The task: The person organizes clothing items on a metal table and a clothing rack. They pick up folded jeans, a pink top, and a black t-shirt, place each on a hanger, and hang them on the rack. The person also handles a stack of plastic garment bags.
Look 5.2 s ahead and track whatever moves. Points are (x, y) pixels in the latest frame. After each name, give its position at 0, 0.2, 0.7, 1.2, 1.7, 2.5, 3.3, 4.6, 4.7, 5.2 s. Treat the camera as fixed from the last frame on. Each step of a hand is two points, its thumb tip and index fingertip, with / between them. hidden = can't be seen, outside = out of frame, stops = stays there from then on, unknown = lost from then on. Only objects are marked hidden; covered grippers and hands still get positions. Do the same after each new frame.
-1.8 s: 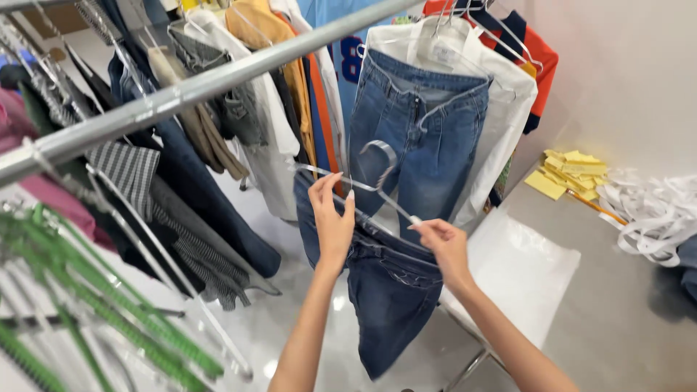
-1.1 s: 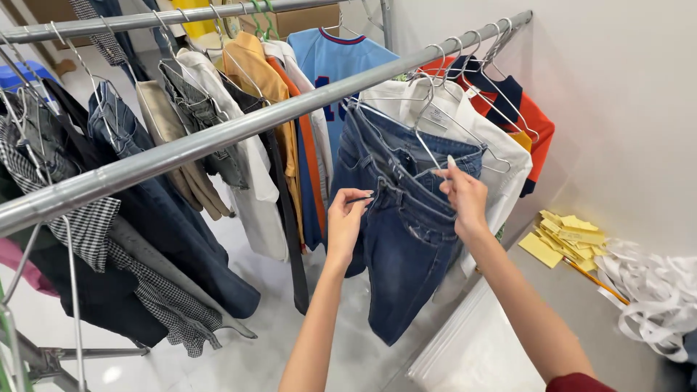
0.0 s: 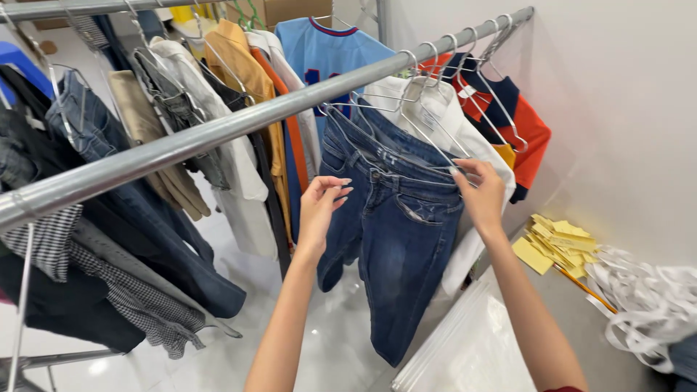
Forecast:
dark blue jeans: (392, 223) (379, 263) stops
silver wire hanger: (401, 112) (414, 135) stops
left hand: (337, 187)/(343, 184) (327, 193)/(333, 188) (366, 287)/(374, 283) outside outside outside outside outside outside outside
right hand: (454, 174)/(456, 162) (457, 192)/(459, 179) (507, 357)/(508, 344) outside outside outside outside outside outside outside

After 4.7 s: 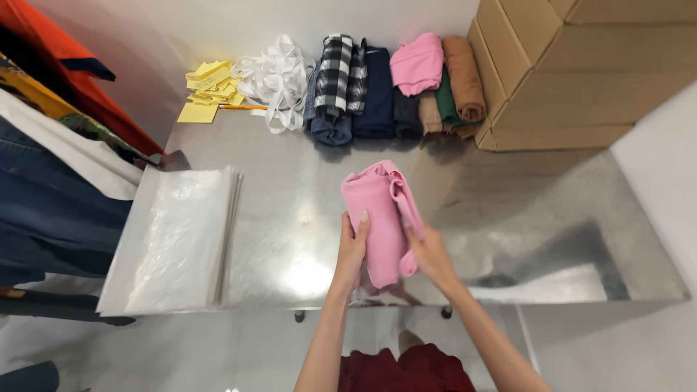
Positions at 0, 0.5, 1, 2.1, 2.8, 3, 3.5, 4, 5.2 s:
pink t-shirt with tiger print: (380, 221) (439, 286) (496, 343) outside outside outside outside outside outside
left hand: (367, 211)/(365, 206) (365, 259)/(382, 257) (445, 313)/(432, 289) outside outside outside outside outside outside
right hand: (408, 225)/(403, 234) (481, 238)/(471, 234) (552, 323)/(562, 318) outside/(541, 380) outside outside outside outside outside

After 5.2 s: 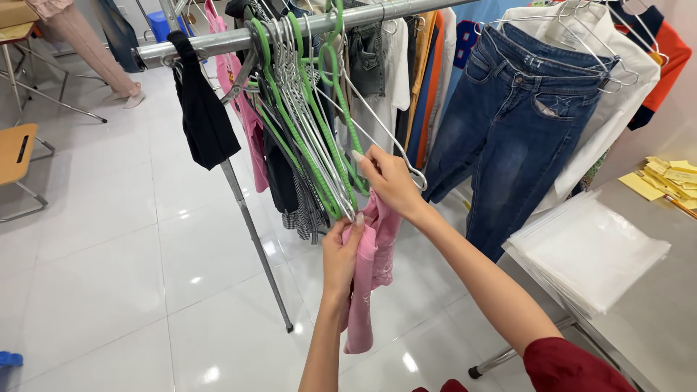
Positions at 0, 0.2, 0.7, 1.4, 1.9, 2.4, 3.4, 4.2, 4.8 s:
pink t-shirt with tiger print: (368, 261) (384, 262) (504, 341) outside outside outside outside outside outside
green plastic hanger: (342, 98) (362, 111) (503, 188) outside outside outside outside outside outside
left hand: (363, 218)/(366, 215) (372, 221)/(375, 219) (475, 251)/(479, 249) outside outside outside outside outside outside/(618, 389)
right hand: (357, 159)/(365, 171) (385, 178)/(392, 183) (586, 332)/(598, 336) outside outside outside outside outside outside

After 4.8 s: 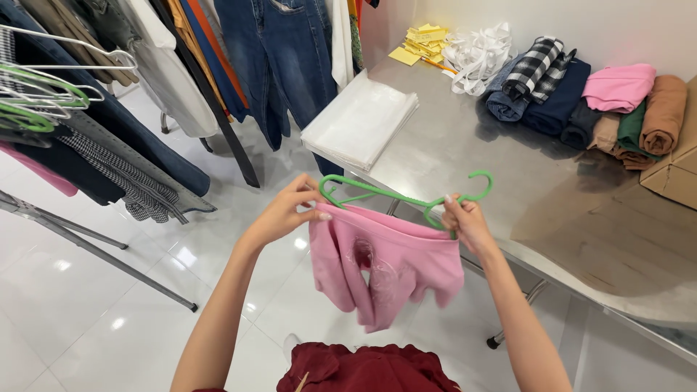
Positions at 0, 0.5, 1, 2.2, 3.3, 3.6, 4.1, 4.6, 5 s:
pink t-shirt with tiger print: (379, 261) (372, 266) (378, 264) (382, 267) (304, 210) (295, 122) (262, 26) (261, 33) (311, 63)
green plastic hanger: (408, 201) (409, 205) (410, 212) (402, 209) (270, 108) outside outside outside outside
left hand: (328, 217)/(324, 211) (326, 198)/(322, 203) (338, 218)/(330, 221) (282, 221)/(280, 222) (242, 140)/(234, 123) (222, 52)/(217, 43) outside (199, 5)/(208, 9) (226, 16)/(233, 21)
right hand: (446, 199)/(446, 204) (435, 200)/(418, 204) (435, 192)/(426, 195) (407, 186)/(401, 192) (356, 140)/(354, 146) (340, 61)/(338, 69) outside outside outside

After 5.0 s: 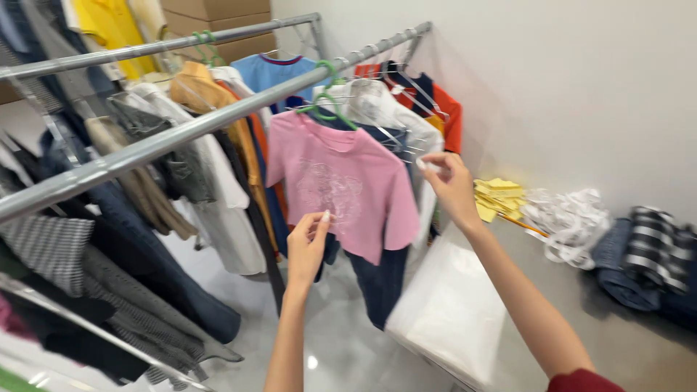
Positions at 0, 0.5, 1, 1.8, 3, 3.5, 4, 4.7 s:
left hand: (328, 216)/(334, 217) (490, 305)/(496, 307) outside outside outside outside/(653, 387) outside outside
right hand: (424, 171)/(423, 159) outside outside outside outside outside outside outside

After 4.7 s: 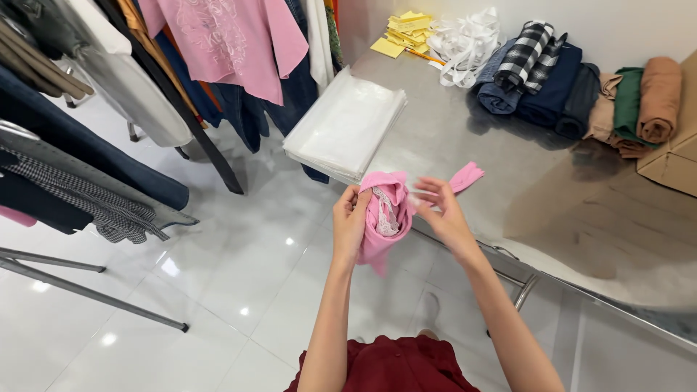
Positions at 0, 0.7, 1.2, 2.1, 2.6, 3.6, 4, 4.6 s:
pink top with white lace trim: (383, 216) (391, 216) (407, 223) (444, 225) (403, 236) (397, 234) (383, 204) (304, 196)
left hand: (368, 190)/(374, 198) (363, 186)/(364, 197) (358, 190)/(358, 204) (418, 229)/(419, 220) (429, 197)/(432, 199) (293, 167)/(299, 175) (281, 161)/(288, 166) (178, 170)/(190, 184)
right hand: (412, 202)/(421, 178) (437, 204)/(435, 208) (480, 185)/(479, 189) (484, 167)/(480, 169) (409, 227)/(419, 184) (490, 181)/(495, 199) (473, 137)/(477, 158) (365, 113)/(372, 127)

